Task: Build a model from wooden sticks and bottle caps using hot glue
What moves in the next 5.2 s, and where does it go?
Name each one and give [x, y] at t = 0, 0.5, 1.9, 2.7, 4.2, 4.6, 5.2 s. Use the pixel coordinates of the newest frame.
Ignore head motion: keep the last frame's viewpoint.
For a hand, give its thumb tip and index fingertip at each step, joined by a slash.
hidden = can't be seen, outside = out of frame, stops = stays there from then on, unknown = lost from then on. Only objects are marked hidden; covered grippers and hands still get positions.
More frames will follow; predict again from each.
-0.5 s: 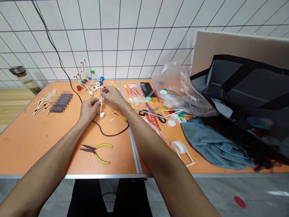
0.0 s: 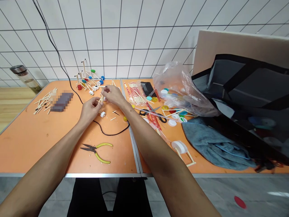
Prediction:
wooden stick model with white bottle-cap wheels: [102, 102] [101, 101] [101, 100] [100, 99] [99, 95] stops
left hand: [102, 103]/[102, 101] [100, 103]/[100, 102] [100, 103]/[99, 104] [99, 102]/[99, 103] [97, 99]/[95, 97] [97, 99]/[96, 98] [97, 100]/[97, 99]
right hand: [102, 92]/[102, 94] [103, 92]/[104, 93] [103, 91]/[106, 93] [103, 91]/[105, 94] [105, 92]/[103, 92] [105, 92]/[103, 93] [110, 93]/[107, 95]

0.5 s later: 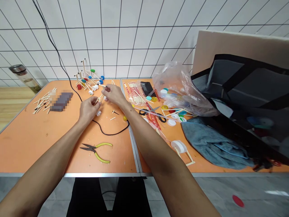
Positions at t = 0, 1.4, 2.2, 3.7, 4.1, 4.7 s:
wooden stick model with white bottle-cap wheels: [101, 101] [100, 100] [99, 99] [98, 94] stops
left hand: [99, 103]/[99, 102] [100, 103]/[99, 104] [98, 102]/[99, 103] [97, 99]/[95, 97] [97, 99]/[96, 98] [97, 99]/[97, 99]
right hand: [103, 91]/[104, 93] [103, 91]/[105, 92] [103, 91]/[105, 93] [105, 92]/[102, 91] [105, 92]/[103, 92] [110, 93]/[107, 95]

